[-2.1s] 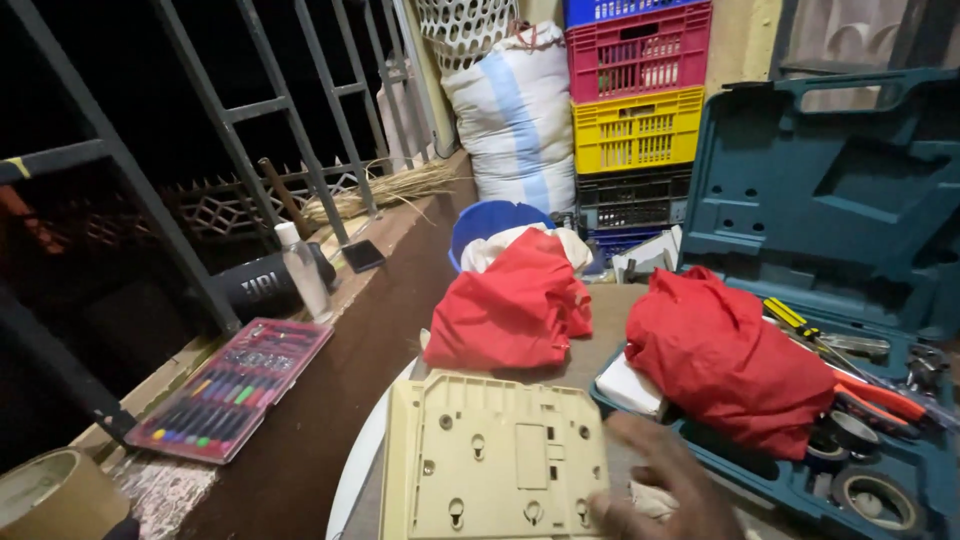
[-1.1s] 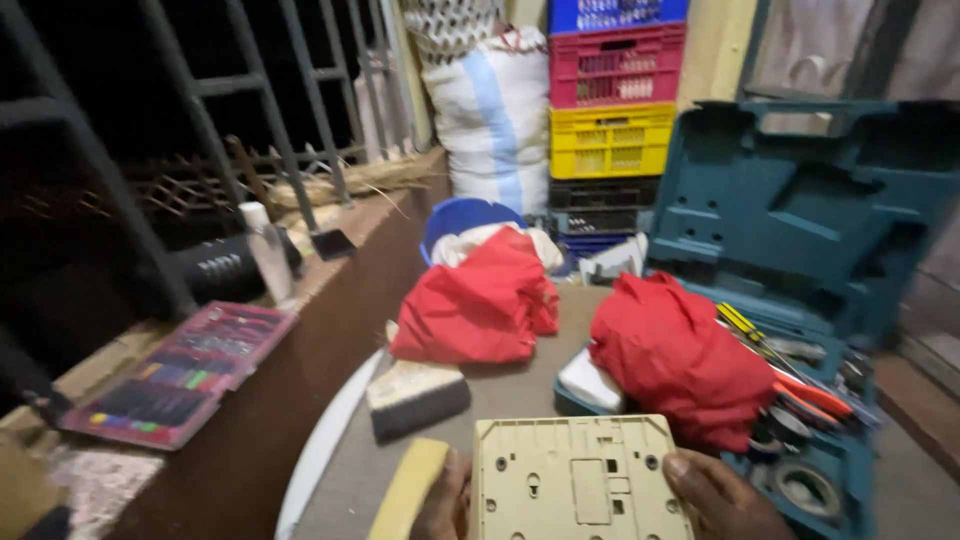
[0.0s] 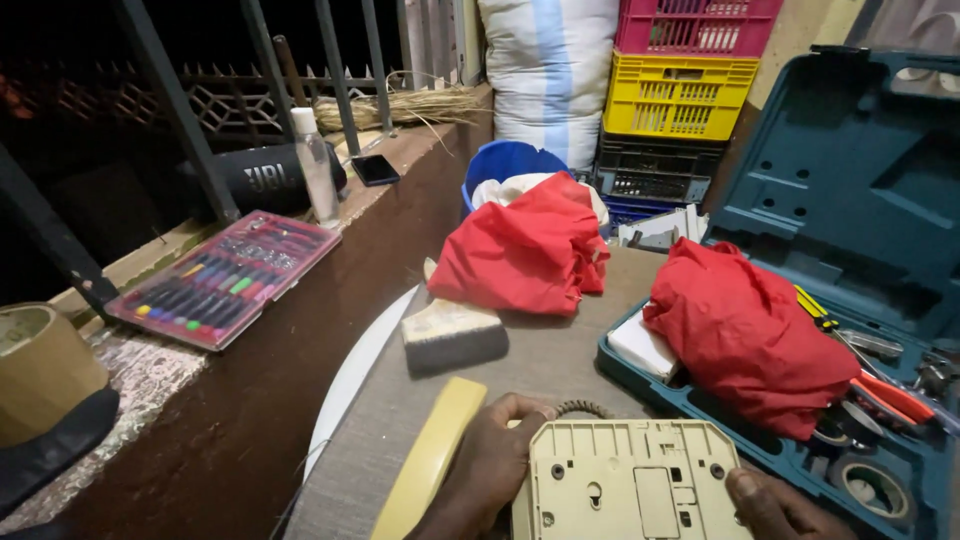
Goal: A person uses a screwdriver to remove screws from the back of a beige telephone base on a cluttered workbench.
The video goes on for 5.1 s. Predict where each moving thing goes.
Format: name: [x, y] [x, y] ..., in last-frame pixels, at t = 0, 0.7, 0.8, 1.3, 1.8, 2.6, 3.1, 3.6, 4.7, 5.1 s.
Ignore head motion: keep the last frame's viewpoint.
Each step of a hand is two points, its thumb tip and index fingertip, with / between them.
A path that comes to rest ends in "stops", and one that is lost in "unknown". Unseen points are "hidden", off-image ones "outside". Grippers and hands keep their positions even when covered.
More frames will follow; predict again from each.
beige telephone base: [630, 488] [630, 502] [627, 497] [628, 490] [575, 460] [568, 455] [569, 454] [565, 439] [568, 435] [585, 442]
small yellow screwdriver with red cap: hidden outside outside [860, 482] [644, 432] [718, 465] [724, 465] [701, 425] [750, 430] [758, 447]
left hand: [554, 414]/[554, 424] [549, 424]/[557, 432] [550, 419]/[555, 431] [559, 432]/[552, 425] [500, 360]/[506, 356] [506, 365]/[508, 359] [505, 374]/[506, 364] [499, 370]/[504, 366] [500, 369]/[505, 361] [487, 329]/[494, 323]
right hand: [734, 463]/[730, 479] outside outside [848, 494]/[853, 442] [651, 417]/[640, 392] [714, 443]/[703, 445] [718, 441]/[714, 443] [719, 410]/[708, 389] [749, 406]/[711, 397] [717, 500]/[710, 479]

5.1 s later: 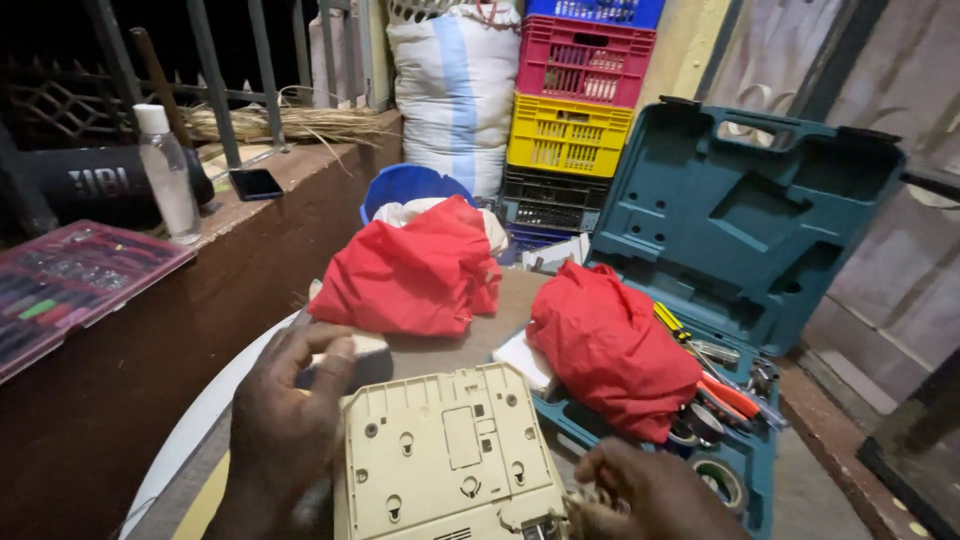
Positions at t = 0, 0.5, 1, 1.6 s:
beige telephone base: [447, 465] [415, 459] stops
small yellow screwdriver with red cap: [613, 453] [621, 474] [656, 511] [668, 529]
left hand: [343, 348]/[354, 343] [543, 489]/[557, 472] [546, 481]/[543, 480] [562, 501]/[556, 490]
right hand: [581, 512]/[576, 491] [574, 487]/[569, 467] [662, 455]/[635, 468] [626, 486]/[625, 484]

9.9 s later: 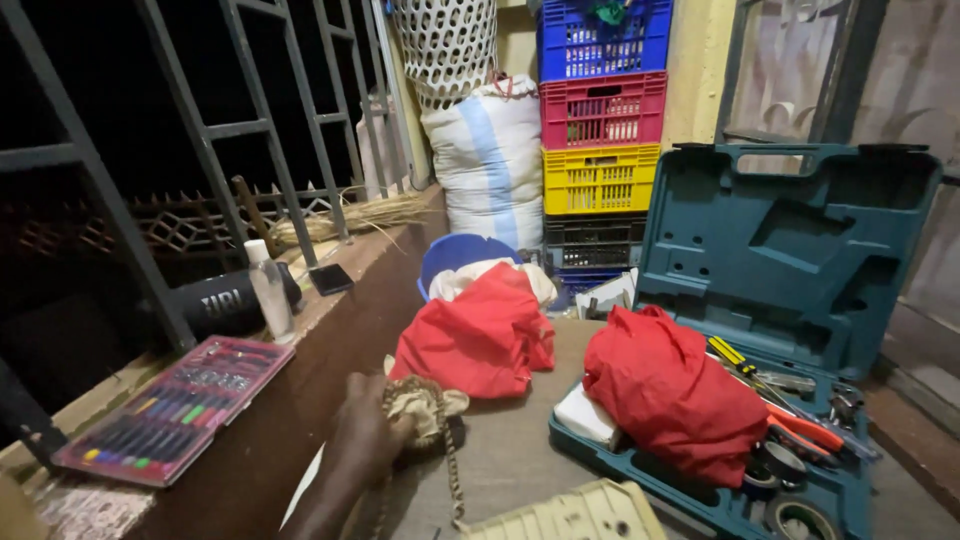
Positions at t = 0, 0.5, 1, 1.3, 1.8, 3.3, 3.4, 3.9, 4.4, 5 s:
beige telephone base: hidden [540, 538] [558, 538] outside outside outside outside outside stops
yellowish telephone handset with coiled cord: [398, 420] [405, 443] [381, 484] stops
small yellow screwdriver with red cap: hidden outside [657, 475] [653, 485] [646, 494] [628, 535] [626, 533] [632, 509] [635, 492] [621, 500]
left hand: [411, 418]/[394, 397] [434, 459]/[417, 413] [537, 494]/[535, 507] [551, 484]/[553, 486] [559, 513]/[547, 475] [559, 513]/[549, 485] [558, 516]/[552, 483] [559, 517]/[541, 466] [556, 512]/[545, 474] [552, 511]/[542, 474]

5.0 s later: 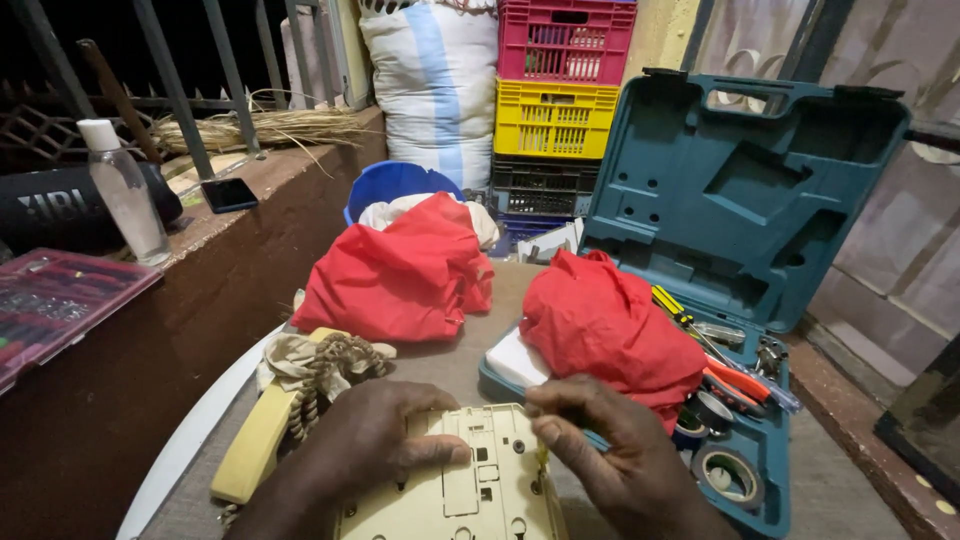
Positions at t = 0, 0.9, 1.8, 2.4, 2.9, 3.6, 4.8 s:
beige telephone base: [454, 489] [452, 500] [451, 501] [457, 499] [456, 499] [461, 497] [433, 495]
left hand: [465, 458]/[458, 418] [466, 460]/[456, 409] [463, 460]/[457, 417] [466, 459]/[456, 413] [467, 458]/[459, 413] [467, 456]/[456, 409] [561, 455]/[562, 460]
right hand: [542, 428]/[529, 407] [549, 423]/[529, 387] [541, 431]/[532, 391] [573, 412]/[547, 381] [568, 415]/[539, 399] [580, 417]/[545, 393] [549, 420]/[543, 389]

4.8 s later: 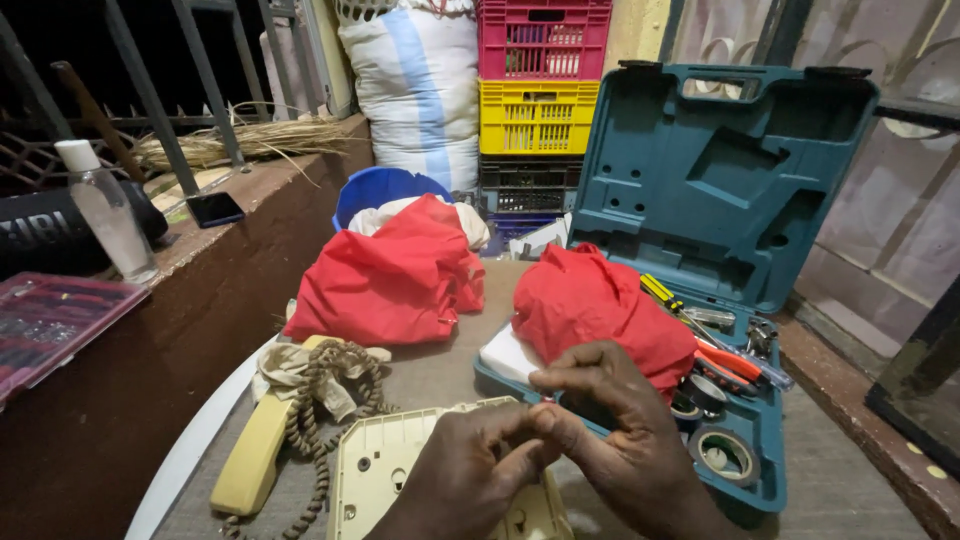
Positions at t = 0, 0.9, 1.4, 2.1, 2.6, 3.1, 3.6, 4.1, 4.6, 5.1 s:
beige telephone base: [427, 483] [427, 483] [427, 483] [427, 483] [372, 500] [348, 509] [340, 509] [359, 500] [365, 506] [373, 503]
small yellow screwdriver with red cap: [546, 424] [538, 423] [544, 427] [565, 411] [518, 432] [367, 445] [365, 437] [352, 443] [318, 477] [315, 490]
left hand: [556, 444]/[558, 448] [549, 441]/[527, 450] [552, 448]/[551, 441] [384, 373]/[376, 397] [406, 385]/[397, 417] [397, 413]/[408, 419] [401, 411]/[391, 420] [392, 410]/[400, 414] [397, 415]/[401, 423] [391, 412]/[402, 413]
right hand: [541, 410]/[534, 379] [539, 426]/[522, 376] [553, 412]/[525, 387] [567, 404]/[566, 367] [519, 419]/[512, 415] [357, 450]/[367, 446] [339, 453]/[375, 451] [326, 465]/[353, 467] [293, 476]/[281, 438] [296, 488]/[247, 471]

